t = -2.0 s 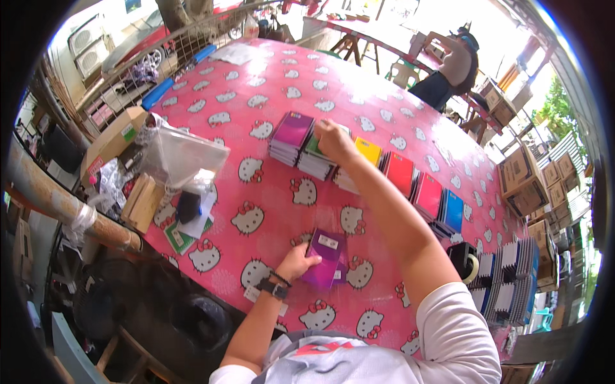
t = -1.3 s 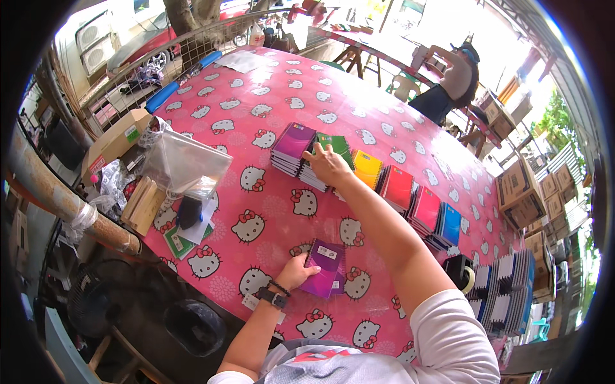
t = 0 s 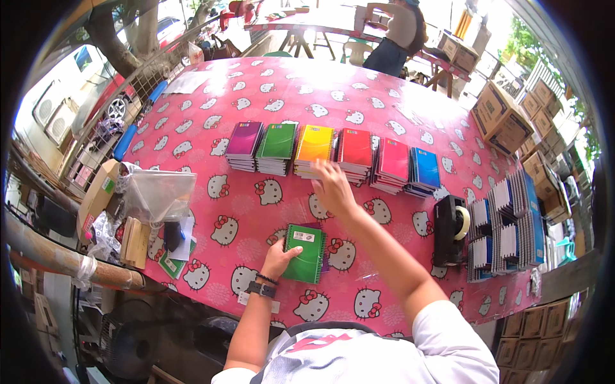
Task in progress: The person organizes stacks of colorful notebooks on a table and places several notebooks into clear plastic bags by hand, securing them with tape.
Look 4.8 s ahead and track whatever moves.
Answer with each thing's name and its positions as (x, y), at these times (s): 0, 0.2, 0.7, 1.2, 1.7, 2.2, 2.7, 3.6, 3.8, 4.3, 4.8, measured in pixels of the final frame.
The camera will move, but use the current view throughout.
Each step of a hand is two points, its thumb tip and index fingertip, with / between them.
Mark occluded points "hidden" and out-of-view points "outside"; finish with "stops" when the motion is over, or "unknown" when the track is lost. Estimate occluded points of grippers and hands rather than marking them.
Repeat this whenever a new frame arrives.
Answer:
stack of spiral notebooks: (304, 254) (304, 253) (304, 252) (301, 251) (304, 255) (306, 253) (302, 253) (308, 254) (316, 252) (320, 242) (320, 251)
green notebook: (304, 253) (304, 252) (288, 242) (283, 243) hidden hidden hidden hidden hidden hidden hidden
yellow notebook: (315, 144) (316, 143) (308, 251) (305, 249) (314, 234) (316, 231) (307, 227) hidden hidden hidden hidden
red notebook: (356, 147) (356, 147) (356, 147) (348, 148) (304, 256) (306, 254) (284, 239) (291, 239) (295, 244) hidden hidden
pink notebook: (394, 158) (394, 158) (394, 158) (394, 158) (394, 156) (391, 162) (305, 256) (300, 255) (309, 251) hidden hidden
blue notebook: (426, 167) (426, 167) (426, 167) (426, 167) (426, 167) (426, 167) (426, 167) (325, 260) (332, 251) (330, 254) hidden
left hand: (299, 247)/(297, 241) (301, 247)/(298, 241) (300, 243)/(299, 240) (298, 244)/(295, 241) (302, 249)/(298, 239) (294, 239)/(294, 236) (298, 248)/(295, 239) (301, 240)/(296, 231) (312, 252)/(298, 231) (326, 268)/(307, 229) (318, 269)/(307, 233)
right hand: (314, 183)/(314, 164) (320, 158)/(317, 156) (310, 222)/(305, 215) (357, 167)/(358, 157) (376, 177)/(375, 165) (402, 161)/(398, 152) (352, 183)/(350, 180) (320, 241)/(314, 223) (323, 248)/(347, 221) (327, 262)/(337, 219) (323, 270)/(331, 232)

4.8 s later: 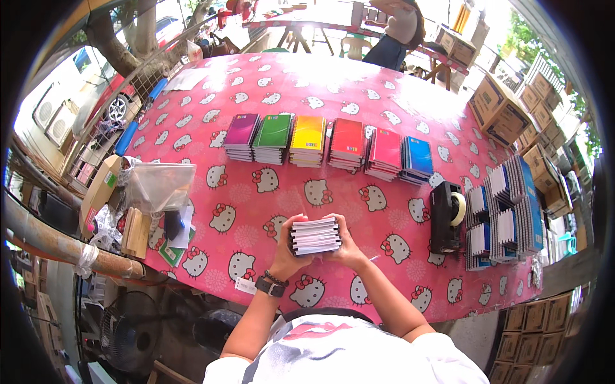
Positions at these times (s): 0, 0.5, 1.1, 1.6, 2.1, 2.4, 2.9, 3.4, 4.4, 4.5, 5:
stack of spiral notebooks: (315, 236) (314, 244) (303, 224) (303, 224) (305, 225) (306, 222) (308, 223) stops
left hand: (314, 254)/(302, 218) (313, 259)/(300, 230) (298, 218)/(277, 215) (272, 222)/(268, 214) (293, 228)/(279, 215) (301, 222)/(283, 212) (308, 228)/(284, 213) (305, 228)/(286, 217) (295, 229)/(293, 225) (295, 229)/(294, 226) (268, 227)/(255, 219)
right hand: (319, 254)/(327, 217) (319, 259)/(322, 227) (308, 224)/(322, 219) (346, 216)/(355, 210) (362, 225)/(367, 223) (318, 245)/(311, 236) (315, 219)/(314, 202) (319, 219)/(324, 207) (314, 230)/(315, 204) stops

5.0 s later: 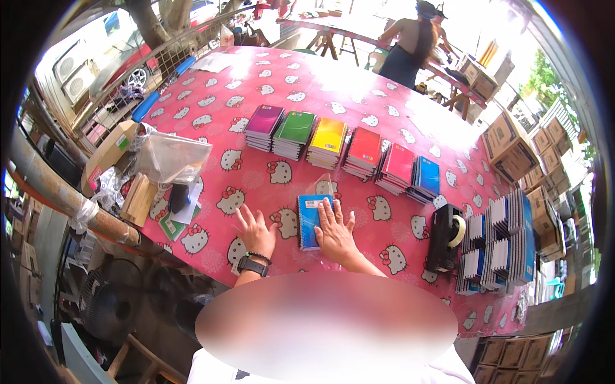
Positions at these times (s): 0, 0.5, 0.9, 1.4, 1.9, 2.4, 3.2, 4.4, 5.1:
stack of spiral notebooks: (315, 222) (314, 221) (317, 221) (318, 222) (316, 224) (310, 221) hidden (315, 221) (330, 233)
clear plastic wrapper: (316, 222) (310, 219) (317, 221) (317, 219) (315, 221) (312, 220) hidden (315, 221) (330, 226)
left hand: (272, 218)/(260, 207) (292, 232)/(288, 221) (306, 239)/(314, 233) (301, 202)/(304, 182) (303, 231)/(299, 202) (310, 231)/(312, 205) unknown
right hand: (317, 228)/(323, 204) (311, 226)/(312, 217) (306, 214)/(314, 214) (313, 213)/(319, 217) (322, 246)/(321, 204) (305, 243)/(316, 198) (452, 251)/(448, 257) (340, 244)/(347, 231) (340, 255)/(355, 223)

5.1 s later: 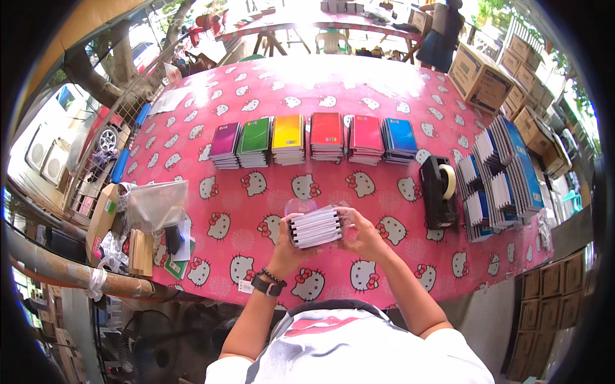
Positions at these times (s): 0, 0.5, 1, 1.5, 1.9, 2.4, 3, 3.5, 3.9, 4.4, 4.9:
clear plastic wrapper: (313, 221) (309, 227) (309, 229) (310, 231) (309, 230) (314, 228) (315, 228) (312, 228) (312, 228) (308, 231) (309, 235)
left hand: (322, 252)/(300, 217) (300, 268)/(299, 239) (298, 267)/(295, 227) (295, 277)/(295, 235) (300, 273)/(315, 235) (299, 270)/(313, 236) (298, 270)/(313, 237) (295, 274)/(315, 239) (308, 255)/(307, 233) (317, 252)/(306, 219) (305, 234)/(295, 213)
right hand: (333, 245)/(338, 210) (345, 261)/(320, 245) (343, 266)/(311, 251) (348, 268)/(318, 241) (346, 265)/(309, 248) (459, 209)/(460, 213) (441, 227)/(439, 230) (306, 231)/(323, 221) (327, 249)/(327, 241) (315, 235)/(314, 224) (309, 245)/(321, 228)

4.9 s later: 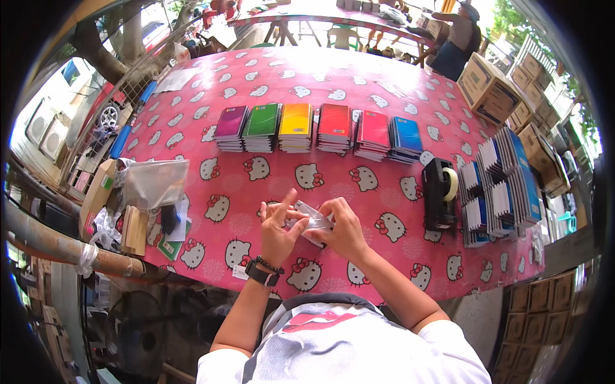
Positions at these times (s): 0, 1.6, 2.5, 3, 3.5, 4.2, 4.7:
stack of spiral notebooks: (310, 224) (314, 223) (320, 220) (337, 230) (339, 237) (335, 224) (336, 228)
clear plastic wrapper: (310, 222) (314, 223) (320, 220) (337, 230) (339, 231) (335, 218) (335, 223)
left hand: (307, 220)/(298, 197) (326, 258)/(321, 223) (317, 236)/(338, 198) (338, 251)/(318, 192) (338, 261)/(323, 213) (297, 239)/(306, 221) (306, 259)/(322, 227)
right hand: (309, 231)/(323, 215) (366, 211)/(366, 217) (351, 240)/(355, 241) (341, 241)/(345, 211) (348, 255)/(356, 217) (362, 256)/(345, 234) (361, 260)/(337, 242)

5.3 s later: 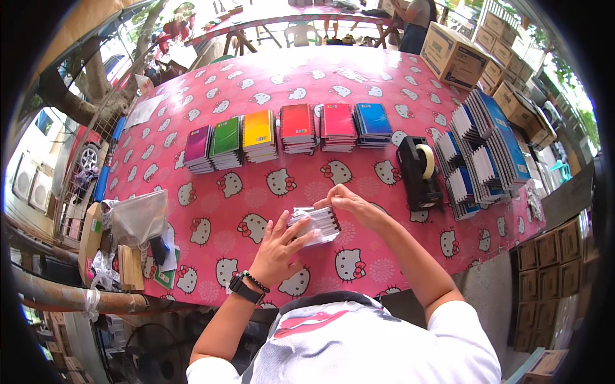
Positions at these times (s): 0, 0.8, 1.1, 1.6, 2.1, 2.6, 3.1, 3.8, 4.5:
left hand: (295, 261)/(316, 233) (294, 263)/(315, 235) (295, 266)/(312, 234) (304, 272)/(320, 236) (299, 258)/(287, 217) (309, 233)/(307, 210) (302, 228)/(289, 202) (302, 221)/(300, 199) (305, 235)/(302, 225)
right hand: (334, 204)/(322, 203) (434, 186)/(436, 188) (423, 211)/(421, 214) (307, 218)/(318, 217) (345, 230)/(351, 214) (325, 218)/(324, 199) (312, 220)/(310, 201) (310, 221)/(309, 212) (308, 239)/(315, 228)

